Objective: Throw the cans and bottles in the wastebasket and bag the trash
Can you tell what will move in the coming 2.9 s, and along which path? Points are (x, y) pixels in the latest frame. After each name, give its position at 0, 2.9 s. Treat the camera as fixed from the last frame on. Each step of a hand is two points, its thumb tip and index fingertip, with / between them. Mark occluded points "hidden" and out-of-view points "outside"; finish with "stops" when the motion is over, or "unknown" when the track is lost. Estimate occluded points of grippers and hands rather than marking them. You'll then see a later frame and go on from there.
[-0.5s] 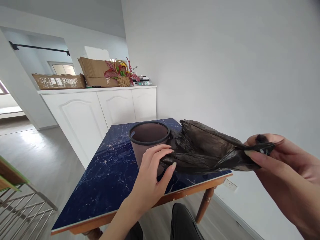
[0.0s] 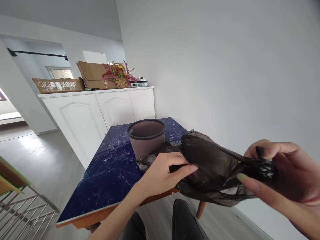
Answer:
black bin liner: (213, 168) (153, 120)
left hand: (197, 168)/(198, 178) (97, 114)/(105, 137)
right hand: (240, 177)/(260, 165) (168, 126)/(161, 112)

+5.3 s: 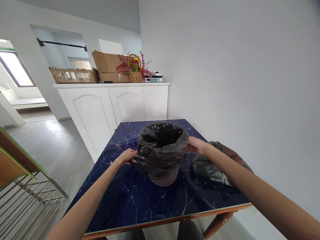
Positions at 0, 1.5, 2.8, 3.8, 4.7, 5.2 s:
mauve plastic wastebasket: (163, 163) hidden (199, 135) stops
black bin liner: (162, 148) hidden (199, 129) stops
left hand: (140, 145)/(138, 145) (139, 162)/(139, 157) (146, 168)/(143, 160) (144, 183)/(142, 168) (142, 182)/(141, 170) (142, 182)/(141, 170)

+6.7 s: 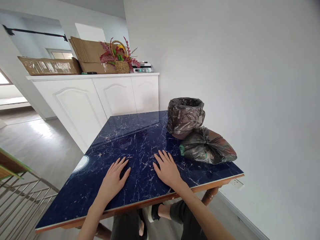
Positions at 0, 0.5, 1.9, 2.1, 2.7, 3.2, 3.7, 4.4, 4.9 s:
crumpled black trash bag: (207, 147) (207, 147) (205, 146) (203, 148) (174, 155) (147, 154) stops
left hand: (129, 170)/(128, 160) (129, 170)/(128, 160) (130, 172)/(130, 162) (130, 172)/(130, 162) (130, 172)/(130, 163) (119, 169)/(118, 157) (133, 162)/(135, 152) (122, 152)/(121, 148) (134, 166)/(134, 158)
right hand: (154, 163)/(155, 154) (154, 163)/(154, 155) (206, 148)/(207, 140) (204, 151)/(205, 143) (168, 158)/(165, 151) (143, 163)/(139, 154) (150, 150)/(148, 149) (163, 150)/(164, 152) (150, 166)/(141, 155)

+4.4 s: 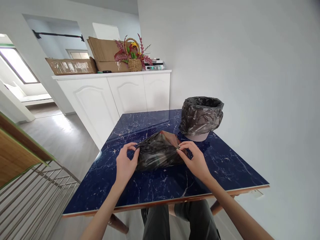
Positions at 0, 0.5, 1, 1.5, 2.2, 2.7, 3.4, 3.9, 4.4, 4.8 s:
crumpled black trash bag: (158, 151) (160, 151) (159, 162) (152, 158) (155, 159) (157, 156) (152, 161) stops
clear bottle with teal cap: hidden hidden hidden (148, 165) (146, 164) (145, 162) (102, 137) (105, 138) (105, 135) (105, 135)
left hand: (137, 149)/(136, 146) (150, 165)/(150, 157) (139, 181)/(141, 182) (119, 168)/(119, 162) (137, 170)/(136, 160) (128, 169)/(128, 163) (93, 125)/(90, 124) (103, 129)/(97, 126) (126, 177)/(133, 174) (129, 162)/(127, 158)
right hand: (179, 150)/(180, 152) (166, 166)/(158, 155) (167, 182)/(166, 186) (179, 180)/(172, 174) (197, 162)/(193, 162) (197, 162)/(193, 162) stops

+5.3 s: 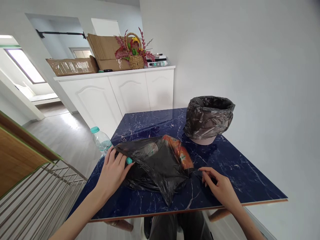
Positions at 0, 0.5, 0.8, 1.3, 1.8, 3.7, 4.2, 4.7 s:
crumpled black trash bag: (155, 166) (155, 167) (155, 167) (155, 167) (155, 167) (161, 162) (163, 165) (164, 167)
clear bottle with teal cap: (143, 153) (80, 165) (86, 163) (93, 158) (94, 156) stops
orange drink can: (185, 158) (185, 158) (185, 158) (185, 158) (185, 158) hidden (176, 160) (172, 157)
left hand: (132, 162)/(131, 156) (63, 153)/(62, 143) (79, 149)/(74, 143) (87, 143)/(82, 137) (124, 183)/(132, 176) (177, 160)/(178, 155) (179, 161)/(175, 159) (173, 164)/(176, 156)

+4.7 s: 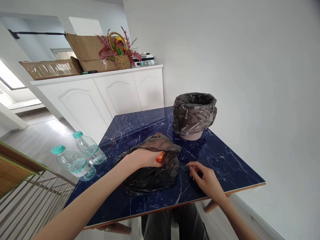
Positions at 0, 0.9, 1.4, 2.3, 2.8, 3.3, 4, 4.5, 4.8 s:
crumpled black trash bag: (153, 168) (153, 167) (153, 167) (153, 167) (153, 167) (163, 160) (166, 158) (165, 161) (163, 164)
orange drink can: (160, 157) (76, 193) (74, 190) (70, 187) (78, 185) stops
left hand: (161, 164)/(164, 156) (67, 198)/(83, 178) unknown

